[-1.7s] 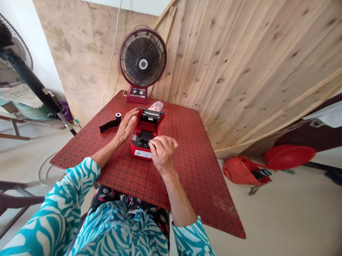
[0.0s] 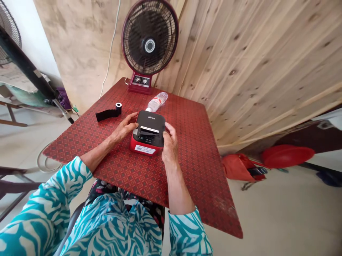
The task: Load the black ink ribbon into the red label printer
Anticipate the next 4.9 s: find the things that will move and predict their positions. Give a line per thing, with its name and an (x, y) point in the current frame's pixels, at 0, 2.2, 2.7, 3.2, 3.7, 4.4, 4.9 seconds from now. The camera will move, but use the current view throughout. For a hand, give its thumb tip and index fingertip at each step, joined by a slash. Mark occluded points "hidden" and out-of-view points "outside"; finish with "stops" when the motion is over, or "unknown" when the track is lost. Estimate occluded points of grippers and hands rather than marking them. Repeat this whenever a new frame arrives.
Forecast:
black ink ribbon roll with white core: (118, 110) (118, 110) (118, 110) (118, 110) (118, 109) (118, 108) (140, 115)
black ink ribbon roll with white core: (148, 135) hidden (152, 123) (154, 110) (133, 111) stops

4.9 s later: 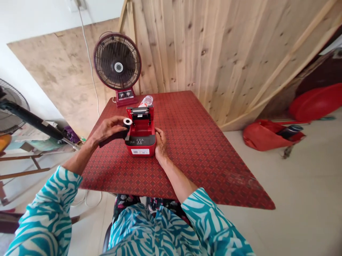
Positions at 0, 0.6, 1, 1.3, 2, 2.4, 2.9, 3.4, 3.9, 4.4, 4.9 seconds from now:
black ink ribbon roll with white core: (127, 127) (141, 130) (141, 135) (141, 135) (138, 139) (139, 141) (138, 142) (138, 139) stops
left hand: (125, 127)/(127, 121) (140, 133)/(144, 134) (131, 129)/(136, 128) (130, 137)/(139, 138) (121, 135)/(132, 131) (120, 111)/(128, 104) (119, 117)/(127, 112) (131, 131)/(126, 119) (131, 131)/(129, 121) (129, 135)/(132, 124) (129, 137)/(131, 124)
right hand: (157, 132)/(153, 129) (156, 132)/(152, 128) (158, 129)/(155, 126) (144, 142)/(142, 132) (142, 146)/(141, 149) (142, 148)/(142, 150) (143, 149)/(142, 151) (157, 129)/(157, 124) (153, 129)/(154, 122) (155, 128)/(154, 123) (158, 131)/(155, 128)

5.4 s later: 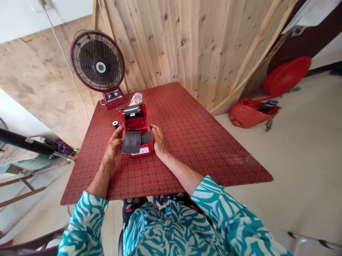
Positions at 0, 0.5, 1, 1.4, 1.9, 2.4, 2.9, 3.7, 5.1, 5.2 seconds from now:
black ink ribbon roll with white core: (133, 139) (133, 139) (135, 130) (133, 126) (104, 132) (107, 132) (107, 132) hidden (106, 133) (106, 133)
black ink ribbon roll with white core: (116, 125) (116, 125) (116, 125) (116, 125) (116, 125) (116, 125) (116, 125) (108, 127) (128, 137) (123, 130)
left hand: (125, 140)/(124, 127) (133, 127)/(135, 126) (127, 127)/(133, 123) (126, 129)/(126, 122) (105, 133)/(102, 126) (108, 134)/(103, 129) (104, 125)/(104, 124) (105, 126)/(106, 118) (117, 131)/(127, 123) (121, 129)/(123, 121)

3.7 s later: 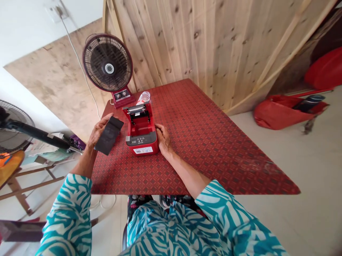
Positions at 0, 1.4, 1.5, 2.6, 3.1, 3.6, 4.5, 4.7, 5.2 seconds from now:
red label printer with black lid: (142, 132) (146, 134) (143, 133) (142, 135) (142, 135) (142, 135) (143, 136) (145, 135) (148, 137)
black ink ribbon roll with white core: (114, 126) (130, 136) (127, 129) (142, 129) (140, 134) (139, 136) (141, 142) (142, 142) (144, 140)
left hand: (112, 124)/(113, 117) (120, 130)/(131, 122) (124, 128)/(128, 120) (143, 133)/(146, 131) (128, 132)/(135, 133) (130, 136)/(138, 137) (127, 125)/(126, 117) (132, 134)/(128, 122) (132, 133)/(129, 123)
right hand: (157, 129)/(153, 126) (157, 130)/(154, 126) (157, 130)/(154, 126) (157, 130)/(154, 126) (151, 131)/(150, 124) (143, 136)/(141, 139) (146, 149)/(142, 151) (146, 151)/(142, 152) (153, 127)/(155, 122)

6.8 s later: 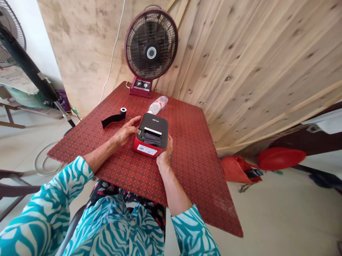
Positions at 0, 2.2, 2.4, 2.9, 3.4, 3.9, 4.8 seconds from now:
black ink ribbon roll with white core: (152, 138) (152, 138) (152, 138) (152, 138) (152, 138) (152, 131) (157, 112)
left hand: (138, 132)/(144, 118) (139, 128)/(141, 119) (140, 129)/(142, 119) (141, 132)/(144, 119) (140, 131)/(143, 119) (153, 128)/(155, 130) (146, 112)/(149, 105)

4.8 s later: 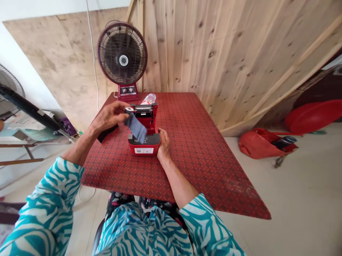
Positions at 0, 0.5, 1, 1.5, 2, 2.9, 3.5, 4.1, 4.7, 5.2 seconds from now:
black ink ribbon roll with white core: (108, 132) (108, 132) (112, 123) (109, 121) (146, 126) (143, 132) (143, 132) (143, 132) (143, 134) (144, 138)
black ink ribbon roll with white core: (130, 115) (122, 119) (124, 117) (124, 117) (124, 117) (124, 117) (124, 117) (124, 117) (124, 117) hidden
left hand: (129, 117)/(130, 110) (123, 119)/(125, 116) (113, 123)/(113, 118) (111, 122)/(109, 119) (145, 132)/(145, 126) (127, 120)/(126, 119) (132, 119)/(131, 117) (131, 117)/(131, 115) (128, 121)/(132, 117) (127, 102)/(133, 101)
right hand: (161, 131)/(156, 129) (161, 131)/(157, 130) (161, 131)/(157, 129) (160, 131)/(156, 129) (159, 131)/(155, 128) (160, 130)/(155, 127) (147, 139)/(145, 136) (151, 141)/(147, 136) (148, 140)/(145, 142) (149, 148)/(146, 149)

